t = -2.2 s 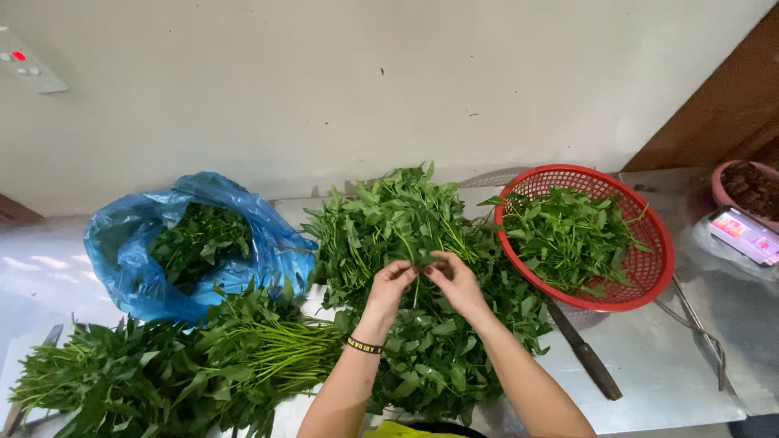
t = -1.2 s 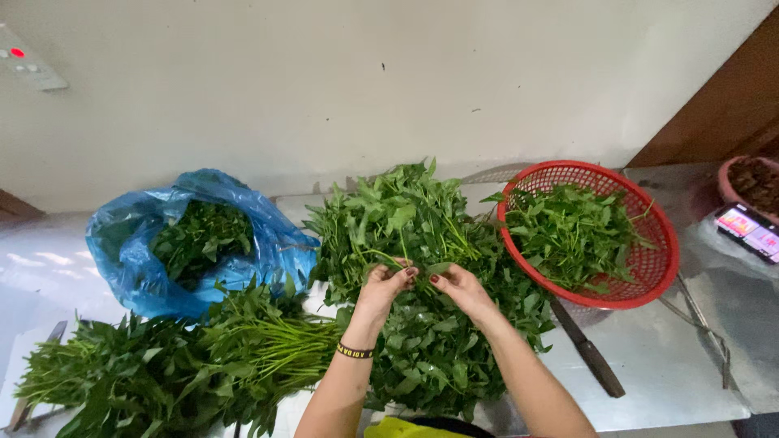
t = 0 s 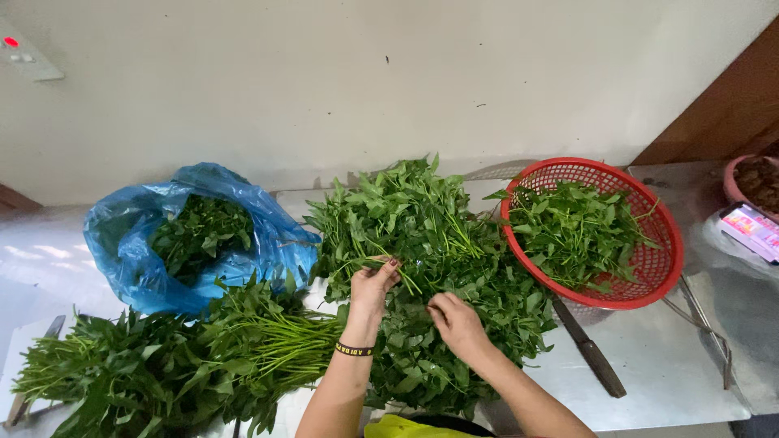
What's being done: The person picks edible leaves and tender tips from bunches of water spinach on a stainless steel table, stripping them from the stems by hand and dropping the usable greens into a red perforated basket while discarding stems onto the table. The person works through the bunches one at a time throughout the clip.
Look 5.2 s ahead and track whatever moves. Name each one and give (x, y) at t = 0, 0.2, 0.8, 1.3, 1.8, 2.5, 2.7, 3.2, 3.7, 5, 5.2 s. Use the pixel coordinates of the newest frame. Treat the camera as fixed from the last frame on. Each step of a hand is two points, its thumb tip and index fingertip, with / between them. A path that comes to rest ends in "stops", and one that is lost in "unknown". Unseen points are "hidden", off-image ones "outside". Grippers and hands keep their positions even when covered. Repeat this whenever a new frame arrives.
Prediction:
small bunch of water spinach sprigs: (375, 260) (377, 275) (359, 310) (358, 361) (382, 357) (439, 349) (408, 341) (377, 346) (400, 336) (342, 295) (358, 300)
left hand: (391, 262)/(390, 258) (398, 282)/(398, 278) (373, 311)/(375, 307) (378, 362)/(377, 362) (405, 377)/(402, 375) (462, 374)/(455, 372) (429, 360)/(428, 358) (398, 356)/(402, 353) (428, 352)/(421, 345) (358, 314)/(360, 308) (376, 324)/(378, 323)
right hand: (431, 312)/(433, 307) (426, 306)/(426, 294) (461, 300)/(455, 292) (449, 418)/(430, 399) (465, 358)/(473, 348) (483, 407)/(484, 405) (478, 432)/(481, 428) (458, 350)/(462, 341) (439, 381)/(443, 369) (402, 364)/(397, 357) (387, 314)/(386, 310)

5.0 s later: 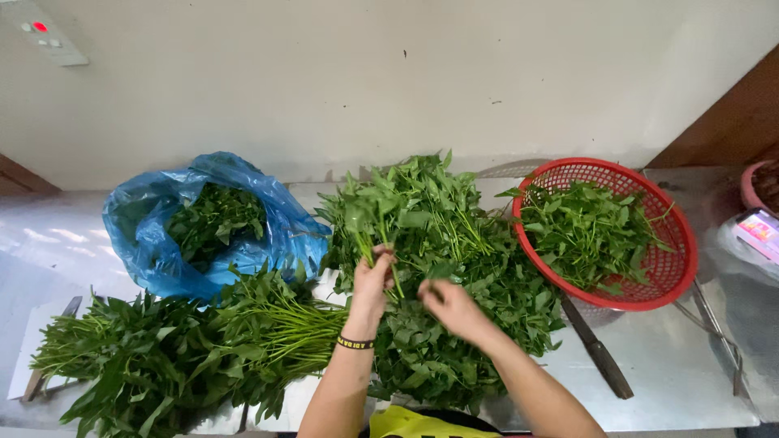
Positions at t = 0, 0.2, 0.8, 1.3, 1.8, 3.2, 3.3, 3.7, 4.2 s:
small bunch of water spinach sprigs: (371, 234) (387, 239) (341, 239) (377, 240) (337, 235) (331, 213) (340, 208) (365, 207) (349, 203)
left hand: (387, 253)/(389, 247) (404, 263)/(406, 263) (359, 249)/(361, 253) (401, 253)/(403, 255) (359, 244)/(366, 241) (357, 220)/(369, 220) (363, 220)/(373, 218) (389, 221)/(389, 223) (372, 215)/(373, 218)
right hand: (429, 301)/(424, 297) (416, 251)/(414, 249) (414, 270)/(417, 264) (406, 270)/(411, 267) (442, 271)/(447, 265) (411, 209)/(418, 205) (408, 210)/(413, 209) (394, 238)/(401, 232) (390, 234)/(390, 232)

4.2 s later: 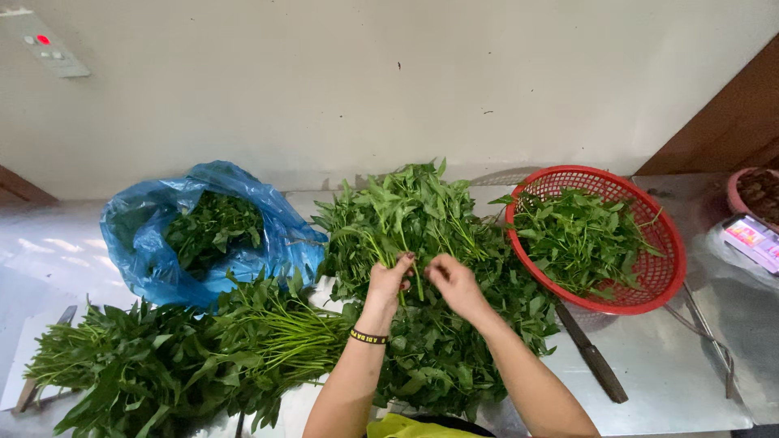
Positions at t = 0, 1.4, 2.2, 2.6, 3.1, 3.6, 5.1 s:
small bunch of water spinach sprigs: (387, 241) (381, 234) (372, 222) (393, 216) (388, 210) (390, 204) (342, 203)
left hand: (412, 254)/(413, 256) (399, 253)/(405, 258) (395, 236)/(404, 237) (412, 237)/(413, 236) (402, 227)/(407, 232) (399, 222)/(406, 230) (359, 218)/(367, 219)
right hand: (431, 274)/(431, 272) (409, 280)/(406, 279) (430, 239)/(437, 234) (418, 249)/(424, 239) (409, 226)/(406, 219) (398, 225)/(397, 227) (371, 236)/(364, 239)

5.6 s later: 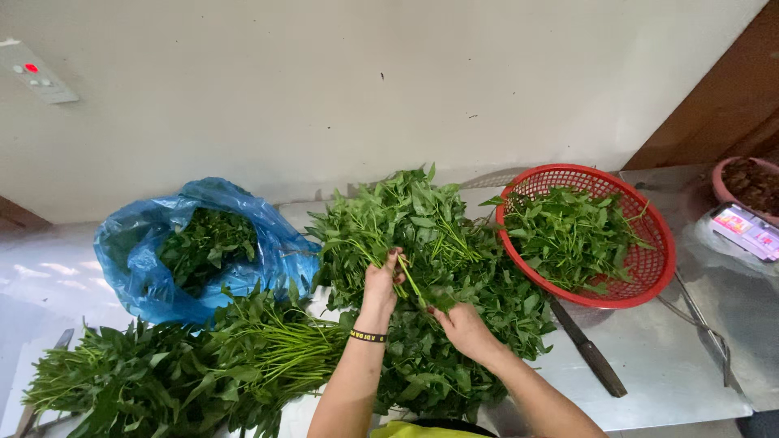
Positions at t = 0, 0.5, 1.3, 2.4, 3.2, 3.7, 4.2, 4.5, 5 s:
small bunch of water spinach sprigs: (372, 241) (364, 248) (352, 248) (321, 248) (324, 264) (322, 254) (357, 252) (359, 253) (349, 258)
left hand: (395, 245)/(402, 247) (389, 252)/(394, 257) (379, 260)/(378, 262) (344, 262)/(346, 266) (346, 273)/(353, 266) (341, 265)/(348, 260) (376, 272)/(381, 275) (375, 279)/(378, 276) (371, 281)/(365, 279)
right hand: (437, 310)/(435, 309) (438, 341)/(449, 301) (390, 293)/(391, 292) (361, 311)/(372, 283) (359, 277)/(358, 273) (405, 251)/(413, 246) (393, 280)/(401, 272) (378, 296)/(387, 286) (382, 272)/(382, 268)

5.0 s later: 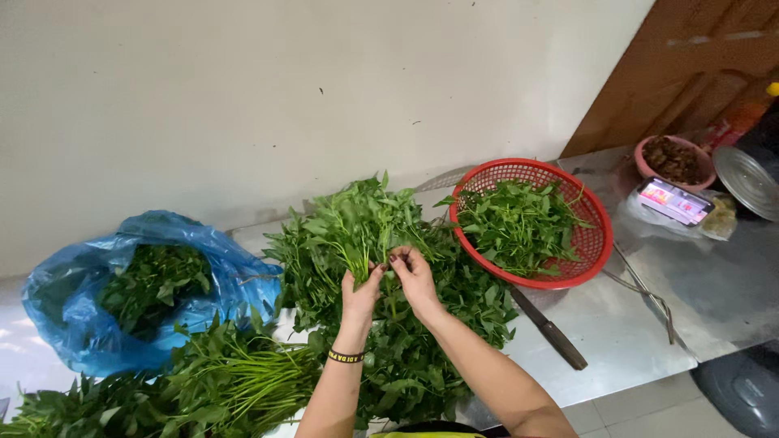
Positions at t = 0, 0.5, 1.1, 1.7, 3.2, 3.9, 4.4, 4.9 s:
small bunch of water spinach sprigs: (353, 246) (355, 244) (342, 242) (335, 251) (294, 259) (320, 257) (360, 261) (379, 275)
left hand: (380, 268)/(373, 268) (374, 269)/(374, 268) (362, 261)/(363, 263) (355, 263)/(355, 263) (314, 262)/(325, 262) (349, 266)/(353, 272) (384, 277)/(385, 276) (394, 290)/(399, 290)
right hand: (393, 256)/(392, 252) (384, 256)/(381, 257) (375, 256)/(378, 253) (371, 268)/(371, 260) (409, 276)/(410, 271) (419, 257)/(420, 253) (409, 289)/(410, 283) (407, 307)/(404, 300)

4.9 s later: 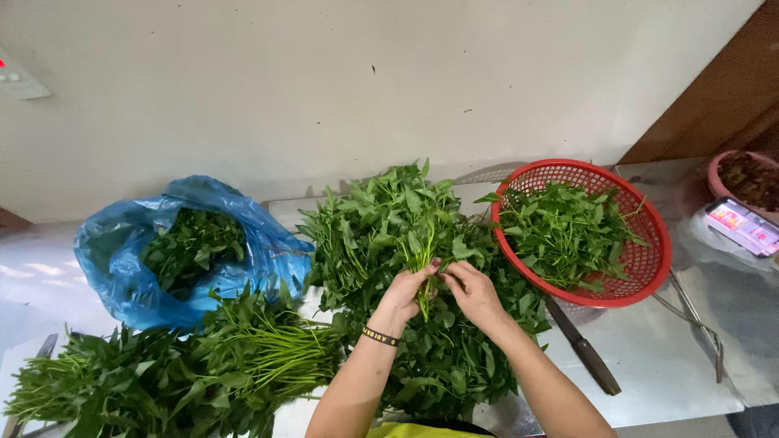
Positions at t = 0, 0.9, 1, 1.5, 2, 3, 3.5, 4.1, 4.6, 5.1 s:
small bunch of water spinach sprigs: (420, 245) (412, 249) (385, 246) (382, 255) (337, 254) (417, 257) (418, 258) (402, 259) (408, 264) (377, 263)
left hand: (434, 261)/(439, 263) (431, 273)/(429, 275) (411, 269)/(413, 269) (400, 281)/(408, 280) (361, 263)/(371, 264) (424, 276)/(422, 290) (431, 284)/(432, 283) (421, 281)/(423, 281) (427, 287)/(427, 290) (402, 277)/(406, 278)
right hand: (447, 280)/(445, 274) (446, 280)/(449, 271) (443, 291)/(444, 286) (414, 305)/(415, 296) (452, 274)/(465, 262) (439, 294)/(438, 300) (444, 298)/(441, 295) (498, 271)/(497, 258) (440, 280)/(436, 271) (433, 312)/(435, 306)

